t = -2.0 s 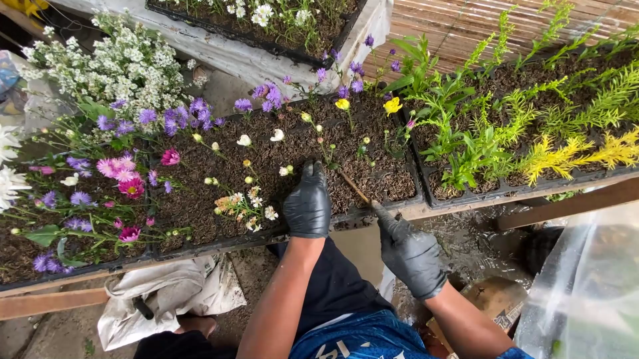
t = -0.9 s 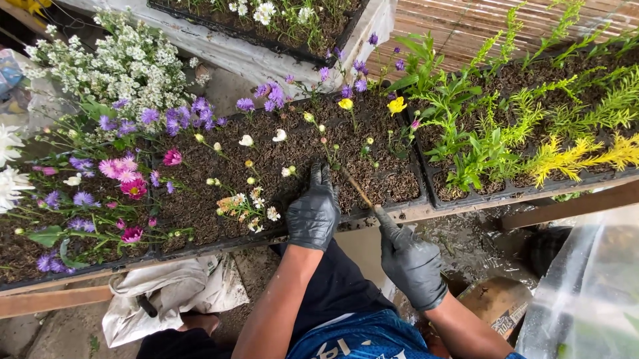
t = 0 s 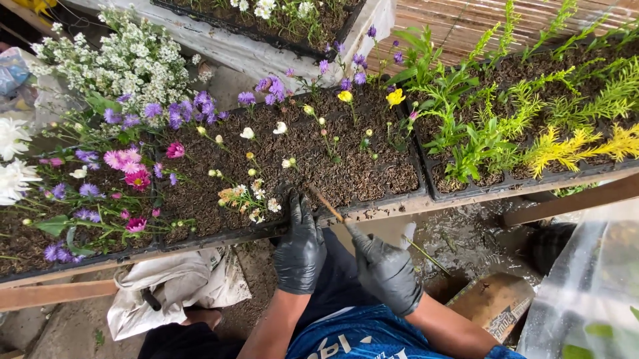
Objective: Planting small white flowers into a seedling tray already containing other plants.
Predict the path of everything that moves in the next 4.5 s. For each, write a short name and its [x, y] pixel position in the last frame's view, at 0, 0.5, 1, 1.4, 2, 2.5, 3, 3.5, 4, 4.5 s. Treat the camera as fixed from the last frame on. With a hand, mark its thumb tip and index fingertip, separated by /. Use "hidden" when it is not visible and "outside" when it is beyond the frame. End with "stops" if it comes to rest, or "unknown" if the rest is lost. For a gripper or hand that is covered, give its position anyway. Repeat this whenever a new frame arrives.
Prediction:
thin wooden stick: [326, 202] [336, 192] [327, 201] [326, 199] [331, 198] [317, 209] [319, 202] [323, 201] [322, 206] [321, 200]
left hand: [315, 222]/[306, 201] [321, 214]/[301, 193] [326, 224]/[304, 204] [332, 221]/[302, 194] [333, 227]/[298, 196] [333, 221]/[294, 195] [335, 222]/[290, 191] [333, 228]/[301, 201] [335, 231]/[307, 199] [329, 228]/[300, 199]
right hand: [360, 241]/[354, 220] [369, 227]/[357, 211] [361, 232]/[347, 219] [361, 232]/[348, 218] [359, 233]/[349, 214] [352, 241]/[343, 227] [342, 241]/[340, 216] [359, 234]/[346, 221] [360, 237]/[349, 227] [359, 224]/[346, 213]

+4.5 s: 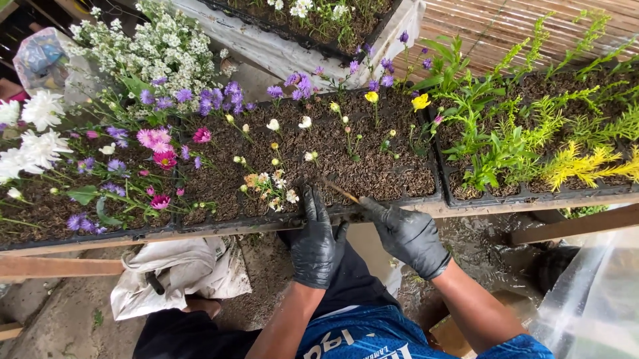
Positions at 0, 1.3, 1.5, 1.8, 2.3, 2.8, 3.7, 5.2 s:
thin wooden stick: [341, 191] [361, 187] [359, 193] [368, 193] [364, 190] [378, 193] [388, 182] [408, 185]
left hand: [345, 220]/[319, 190] [358, 213]/[325, 162] [361, 214]/[328, 169] [359, 221]/[329, 185] [359, 222]/[331, 180] [376, 232]/[348, 204] [377, 236]/[356, 202] [393, 228]/[379, 199]
right hand: [376, 217]/[365, 205] [384, 229]/[380, 206] [382, 237]/[379, 212] [391, 234]/[389, 211] [395, 229]/[385, 208] [402, 234]/[397, 221] [419, 221]/[413, 206] [434, 231]/[430, 212]

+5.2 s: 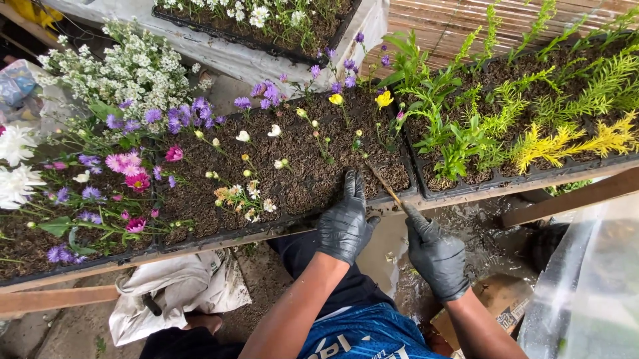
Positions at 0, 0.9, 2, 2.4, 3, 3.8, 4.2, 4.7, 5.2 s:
thin wooden stick: [383, 183] [380, 179] [361, 241] [421, 237] [421, 209] [423, 212] [423, 212] [423, 212] hidden
left hand: [374, 227]/[358, 199] [372, 213]/[344, 193] [311, 270]/[304, 252] [274, 280]/[268, 275] [273, 285]/[267, 279] [259, 287]/[254, 279] [251, 298]/[246, 289] [177, 302]/[174, 301] [131, 289]/[124, 293]
right hand: [413, 226]/[407, 208] [421, 211]/[410, 198] [389, 271]/[383, 249] [439, 277]/[437, 261] [415, 211]/[421, 206] [426, 249]/[437, 232] [322, 301]/[318, 295] [245, 292]/[251, 287] [273, 271]/[276, 268]

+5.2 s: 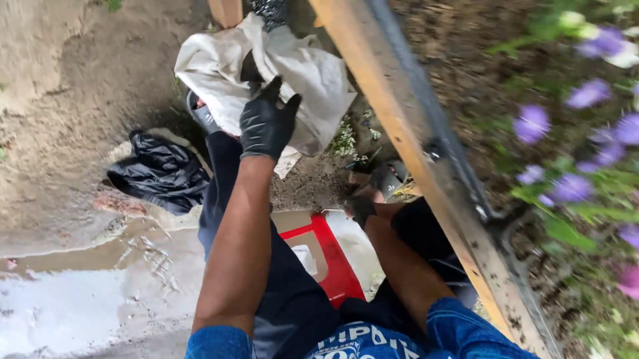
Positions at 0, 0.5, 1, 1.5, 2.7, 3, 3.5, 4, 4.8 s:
bunch of small white flowers: [345, 141] [345, 141] [345, 141] [345, 141] [356, 145] [358, 146] [356, 155] [373, 213] [443, 303]
left hand: [298, 96]/[279, 78] [282, 88]/[262, 67] [287, 95]/[264, 70] [293, 100]/[274, 87] [315, 133]/[298, 123] [322, 145]/[303, 137] [359, 179]/[331, 165] [393, 231]/[377, 223] [445, 296]/[430, 279]
right hand: [343, 209]/[344, 208] [339, 177]/[340, 182] [330, 166]/[330, 171] [347, 157]/[344, 161] [375, 174]/[375, 171] [371, 172]/[374, 177] [353, 173]/[355, 170] [364, 222]/[367, 216] [425, 316]/[428, 304]

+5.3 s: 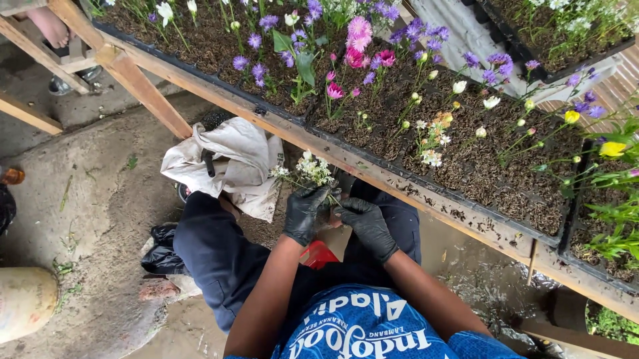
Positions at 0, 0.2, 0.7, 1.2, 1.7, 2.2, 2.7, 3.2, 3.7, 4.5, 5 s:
bunch of small white flowers: [310, 174] [310, 173] [324, 194] [327, 202] [348, 204] [353, 200] [350, 197] [352, 197] [355, 195] stops
white flower bud on a stem: hidden hidden hidden [350, 173] [418, 178] [523, 167] [505, 162] [475, 156] [468, 164] [463, 149] [479, 170]
left hand: [334, 185]/[329, 184] [335, 191]/[328, 187] [342, 215]/[340, 210] [344, 223]/[342, 222] [357, 225]/[353, 219] [362, 219]/[358, 211] [357, 218]/[354, 209] [359, 217]/[356, 206] [362, 216]/[360, 207] stops
right hand: [336, 208]/[338, 200] [351, 196]/[348, 185] [335, 183]/[334, 175] [342, 172]/[344, 162] [378, 188]/[383, 183] [480, 167]/[482, 165] [458, 165]/[464, 166] [455, 168]/[463, 167] [455, 169]/[462, 167] stops

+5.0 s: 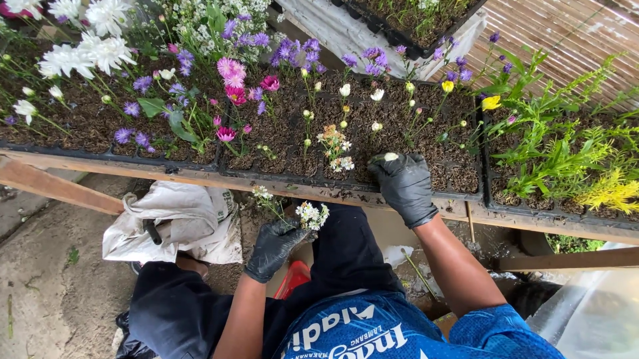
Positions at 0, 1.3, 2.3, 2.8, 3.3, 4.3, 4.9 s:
bunch of small white flowers: [297, 213] [285, 203] [251, 199] [260, 198] [267, 201] [271, 200] [281, 200]
white flower bud on a stem: [389, 158] [369, 148] stops
sprig of tiny white flowers: hidden hidden hidden hidden [297, 194] [430, 144] [423, 154]
left hand: [311, 230]/[308, 222] [307, 220]/[303, 212] [282, 206]/[272, 206] [287, 210]/[279, 205] [297, 214]/[290, 208] [305, 215]/[297, 207] [314, 216]/[306, 208]
right hand: [372, 164]/[374, 160] [365, 186]/[370, 178] [290, 231]/[285, 225] [297, 231]/[291, 223] [307, 232]/[306, 228] [396, 168]/[402, 166] [400, 170]/[408, 168]

